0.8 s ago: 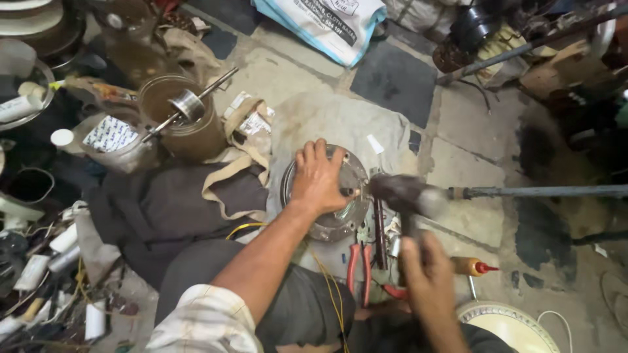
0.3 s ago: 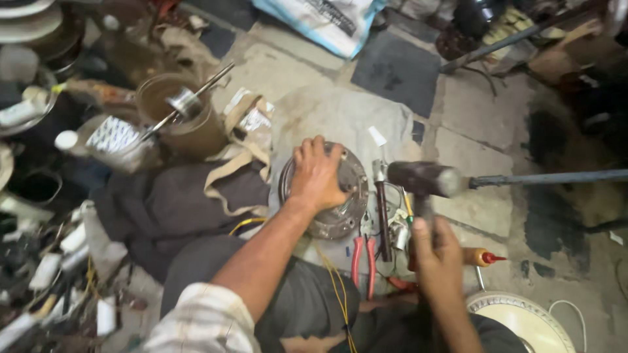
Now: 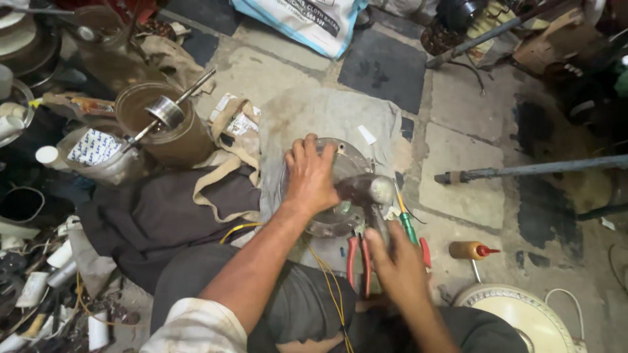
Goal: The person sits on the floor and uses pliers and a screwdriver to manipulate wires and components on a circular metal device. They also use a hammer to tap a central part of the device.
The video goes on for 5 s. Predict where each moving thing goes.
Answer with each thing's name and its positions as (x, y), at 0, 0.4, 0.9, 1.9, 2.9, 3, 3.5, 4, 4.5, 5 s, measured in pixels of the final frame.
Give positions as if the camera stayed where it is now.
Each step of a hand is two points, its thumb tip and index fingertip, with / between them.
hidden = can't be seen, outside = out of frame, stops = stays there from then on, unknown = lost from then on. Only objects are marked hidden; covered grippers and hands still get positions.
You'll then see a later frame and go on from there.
metal hammer: (373, 208) (441, 229) (445, 211) (385, 172) (387, 189) stops
round metal fan motor: (326, 186) (323, 188) (324, 188) (306, 194) (315, 193) (311, 195) (316, 191) (326, 192) (322, 186) (321, 185)
red-handled wire cutter: (425, 257) (425, 257) (425, 257) (425, 257) (425, 257) (425, 257) (425, 257) (425, 257) (424, 281) (436, 271)
left hand: (341, 192)/(328, 150) (337, 190)/(322, 150) (338, 193)/(327, 150) (270, 168)/(269, 142) (316, 200)/(309, 197) (308, 200)/(303, 196) (308, 191)/(305, 190) (324, 186)/(328, 174) (313, 168)/(306, 154) (312, 166)/(307, 153)
right hand: (380, 233)/(392, 225) (412, 253)/(405, 258) (414, 232)/(406, 247) (383, 188)/(393, 176) (516, 291)/(515, 275) (501, 297)/(500, 282) (440, 296)/(439, 284) (435, 300)/(433, 286) (435, 295)/(437, 284) (441, 269)/(441, 263)

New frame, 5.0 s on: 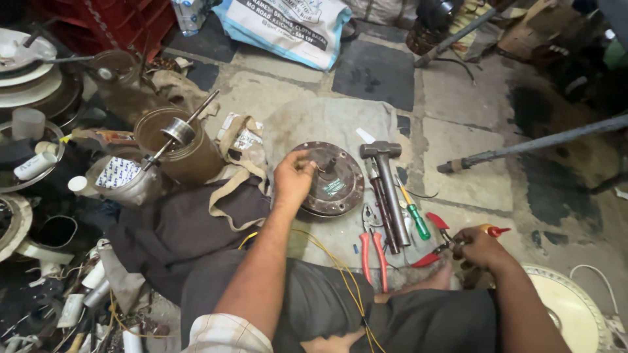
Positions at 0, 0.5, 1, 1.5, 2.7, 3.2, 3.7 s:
red-handled wire cutter: (444, 245) (421, 239) (336, 233) stops
left hand: (314, 163)/(309, 152) (292, 160)/(275, 167) (285, 166)/(285, 167) (290, 163)/(285, 160) unknown
right hand: (455, 249)/(454, 244) (440, 228)/(433, 228) (352, 156)/(350, 176) (354, 162)/(354, 175) outside outside outside

